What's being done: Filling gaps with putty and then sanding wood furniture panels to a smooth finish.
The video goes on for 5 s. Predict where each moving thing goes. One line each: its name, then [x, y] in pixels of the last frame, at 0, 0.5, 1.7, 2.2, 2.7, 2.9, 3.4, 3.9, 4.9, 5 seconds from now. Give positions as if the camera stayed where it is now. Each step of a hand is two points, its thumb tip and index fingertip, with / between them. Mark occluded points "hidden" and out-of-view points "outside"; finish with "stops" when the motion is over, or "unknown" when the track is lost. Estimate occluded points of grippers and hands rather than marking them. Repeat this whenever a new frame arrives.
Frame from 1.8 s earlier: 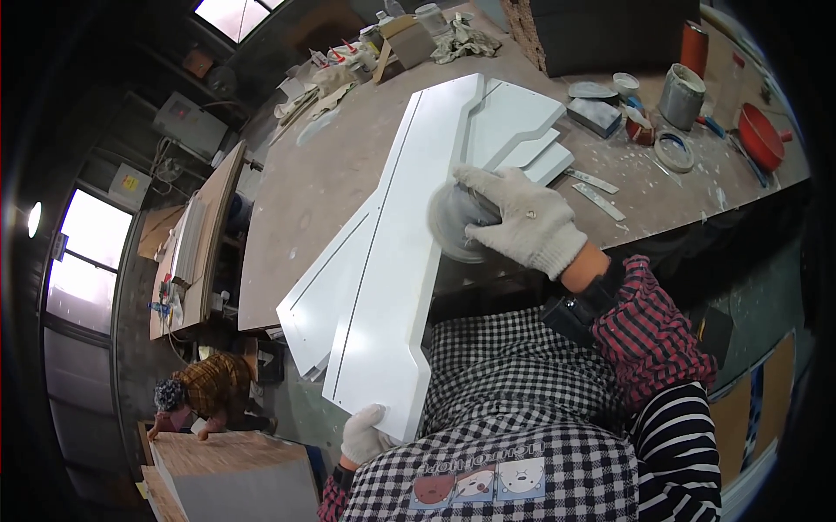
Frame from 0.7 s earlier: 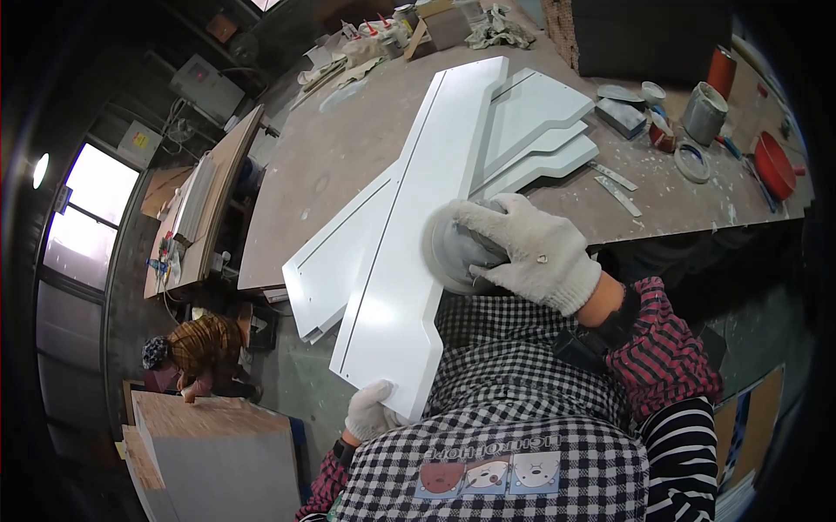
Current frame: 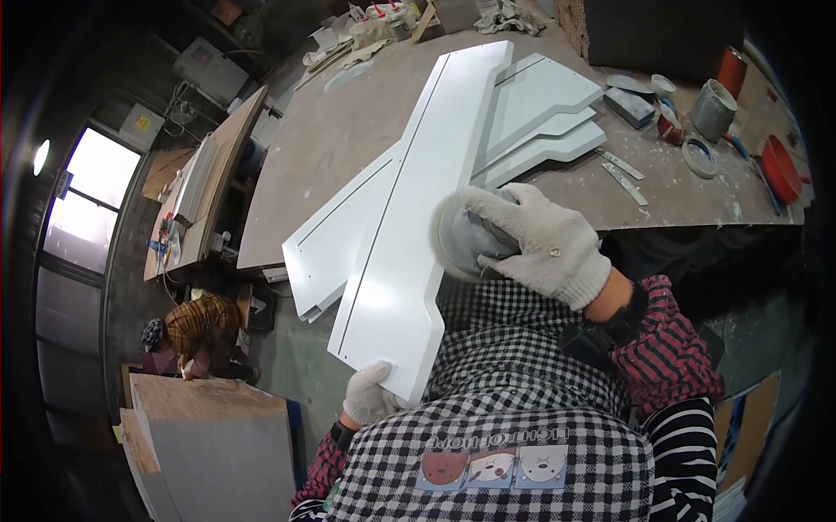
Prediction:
round orbital sander: [479, 235] [461, 242] [503, 268] [487, 298] [484, 276] [496, 260] [508, 271] [506, 267] [490, 202] [473, 237]
left hand: [379, 362]/[410, 344] [382, 362]/[412, 346] [396, 329]/[427, 322] [386, 321]/[427, 311] [388, 322]/[427, 311] [382, 320]/[425, 307] [384, 320]/[429, 308] [381, 342]/[425, 334] [379, 393]/[402, 361] [380, 392]/[403, 360]
right hand: [498, 257]/[476, 192] [480, 269]/[451, 210] [520, 299]/[517, 218] [514, 322]/[491, 281] [507, 302]/[485, 253] [520, 286]/[512, 210] [527, 302]/[529, 222] [525, 292]/[530, 215] [502, 219]/[492, 154] [489, 266]/[470, 207]

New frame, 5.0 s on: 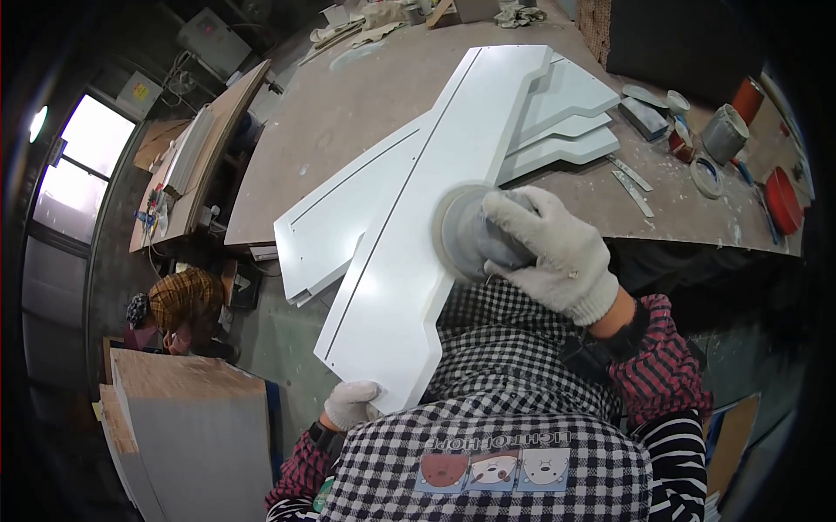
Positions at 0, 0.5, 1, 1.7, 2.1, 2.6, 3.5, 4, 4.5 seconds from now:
long white grooved panel: [434, 202] [430, 208] [437, 211] [429, 231] [427, 233] [429, 234] [435, 231] [434, 231] [431, 217]
round orbital sander: [486, 232] [469, 251] [507, 210] [489, 125] [437, 147] [498, 122] [549, 160] [550, 162] [626, 167]
left hand: [372, 385]/[395, 352] [374, 387]/[396, 350] [362, 392]/[378, 365] [326, 392]/[346, 368] [325, 396]/[347, 372] [324, 395]/[347, 375] [331, 389]/[346, 375] stops
right hand: [499, 263]/[487, 200] [493, 269]/[483, 204] [530, 238]/[532, 159] [536, 149]/[521, 90] [501, 189]/[460, 133] [552, 155]/[531, 93] [591, 222]/[587, 143] [589, 225]/[584, 146] [639, 228]/[655, 152]

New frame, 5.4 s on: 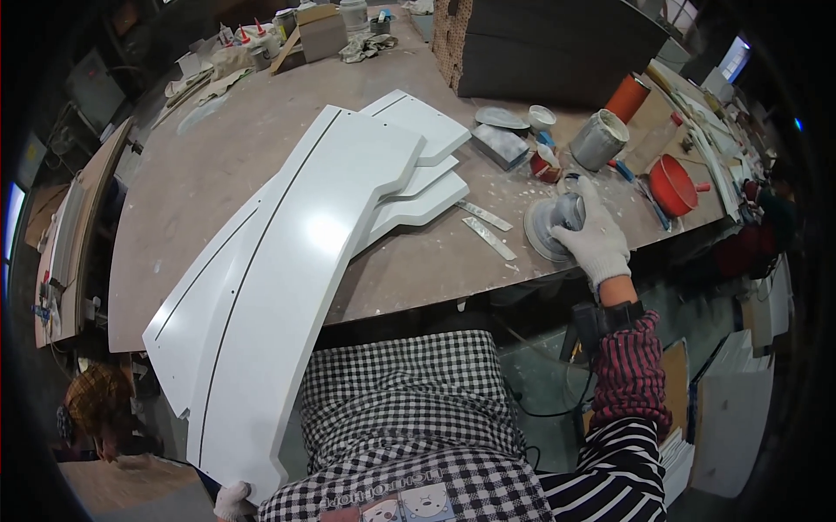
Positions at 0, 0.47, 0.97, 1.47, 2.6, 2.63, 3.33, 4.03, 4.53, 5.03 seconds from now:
round orbital sander: [556, 222] [544, 214] [594, 198] [643, 204] [632, 193] stops
thin metal scraper blade: [490, 238] [490, 238] [490, 238] [490, 238] [490, 238] [490, 238] [490, 238] [490, 238] [472, 231] [478, 235]
left hand: [251, 479]/[265, 469] [249, 481]/[258, 459] [252, 484]/[255, 465] [253, 483]/[256, 468] [248, 450]/[255, 419] [245, 445]/[251, 409] [251, 449]/[255, 425] [236, 446]/[253, 425] [236, 445]/[251, 428] [238, 453]/[259, 429]
right hand: [559, 231]/[582, 180] [545, 218]/[567, 181] [606, 200]/[626, 181] [647, 189]/[658, 188] [356, 262]/[356, 200] [350, 265]/[347, 206] [358, 239]/[359, 200] [381, 214]/[369, 190] [483, 245]/[484, 220] [495, 250]/[497, 233]

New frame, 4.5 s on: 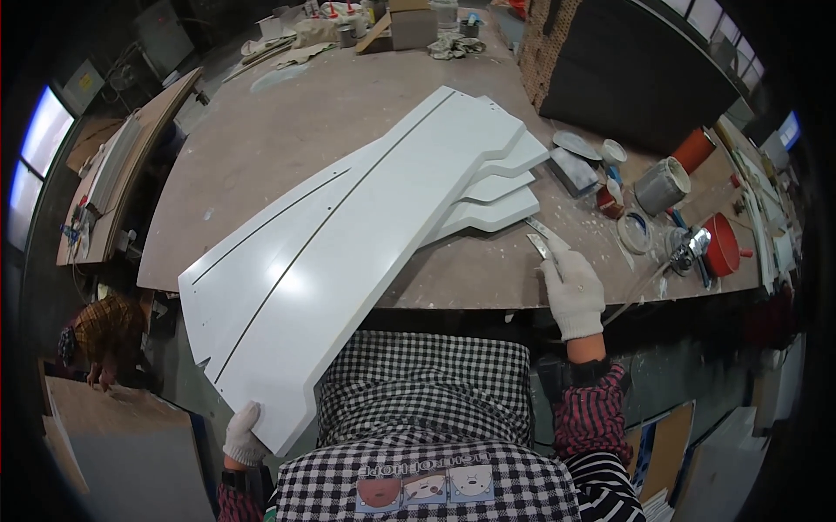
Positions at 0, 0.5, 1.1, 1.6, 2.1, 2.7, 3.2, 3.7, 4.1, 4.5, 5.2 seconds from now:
long white grooved panel: [350, 251] [364, 251] [361, 246] [359, 245] [361, 242] [364, 243] [368, 235] [376, 228] [377, 227] [378, 224] [378, 220]
thin metal scraper blade: [542, 248] [544, 253] [473, 208] [451, 199] [462, 181] [457, 192] [439, 253] [430, 262] [432, 258] [429, 262] [439, 259]
left hand: [252, 402]/[270, 389] [255, 411]/[280, 392] [264, 417]/[287, 396] [260, 416]/[279, 392] [264, 418]/[282, 393] [267, 418]/[285, 390] [291, 401]/[307, 381] [306, 391]/[322, 373] [305, 387]/[324, 378] [309, 385]/[326, 376] [321, 391]/[337, 377]
right hand: [546, 264]/[551, 240] [554, 271]/[558, 256] [488, 230]/[487, 211] [467, 237]/[457, 200] [476, 219]/[469, 186] [470, 231]/[464, 201] [452, 284]/[447, 251] [446, 289]/[442, 260] [448, 285]/[447, 259] [448, 288]/[446, 263] [456, 286]/[456, 261]

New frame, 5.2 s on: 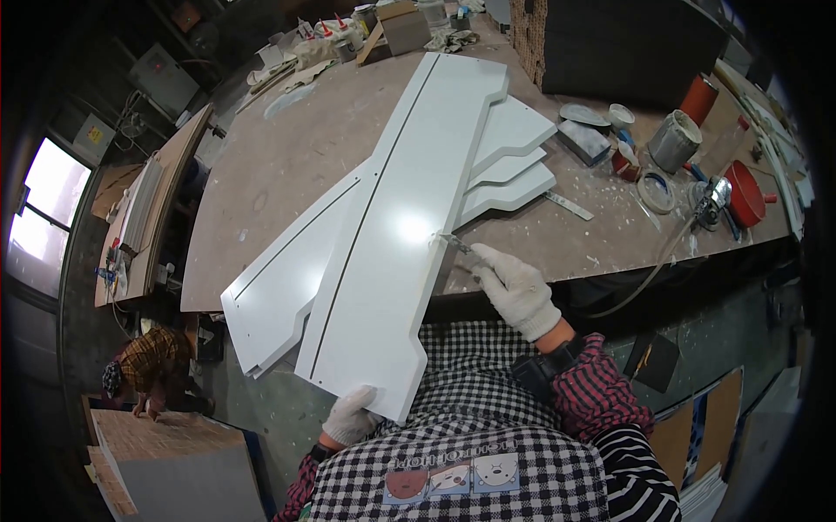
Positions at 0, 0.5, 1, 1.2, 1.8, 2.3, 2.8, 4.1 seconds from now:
long white grooved panel: [402, 219] [403, 217] [405, 215] [405, 214] [404, 215] [403, 217] [405, 214] [385, 239]
thin metal scraper blade: [458, 244] [471, 245] [473, 245] [472, 247] [471, 247] [472, 247] [473, 251] [430, 225]
left hand: [366, 389]/[382, 375] [373, 388]/[389, 383] [376, 388]/[393, 381] [377, 388]/[392, 380] [378, 387]/[393, 379] [380, 388]/[397, 381] [379, 388]/[400, 383] [315, 396]/[348, 365]
right hand: [484, 270]/[479, 246] [493, 269]/[488, 246] [493, 269]/[488, 247] [493, 270]/[488, 248] [493, 270]/[488, 247] [492, 270]/[488, 248] [494, 271]/[490, 249] [459, 250]/[451, 222]

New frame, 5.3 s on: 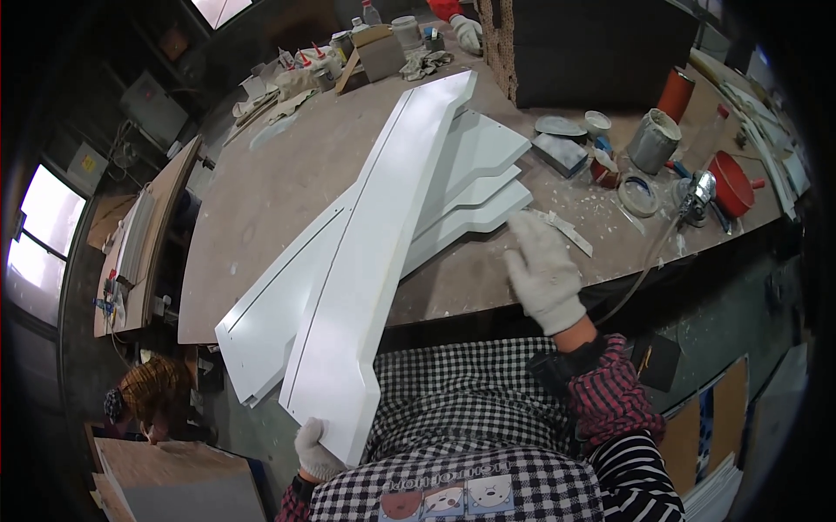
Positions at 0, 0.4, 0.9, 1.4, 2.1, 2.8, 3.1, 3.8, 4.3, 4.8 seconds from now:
long white grooved panel: [372, 254] [377, 264] [376, 270] [375, 265] [358, 286] [352, 293] [350, 291] [372, 278] [392, 271] [451, 300]
left hand: [308, 417]/[332, 389] [338, 420]/[363, 400] [359, 409]/[383, 400] [310, 422]/[328, 406] [280, 435]/[300, 423] [266, 434]/[278, 424] [258, 426]/[274, 417] [289, 415]/[304, 406] [311, 414]/[323, 406] [334, 418]/[341, 408]
right hand: [513, 254]/[515, 216] [421, 272]/[411, 291] [408, 348]/[405, 357] [409, 365]/[399, 370] [407, 370]/[403, 374] [406, 364]/[408, 376] [407, 363]/[412, 378] [414, 359]/[415, 371] [423, 355]/[422, 364] [443, 352]/[441, 346]

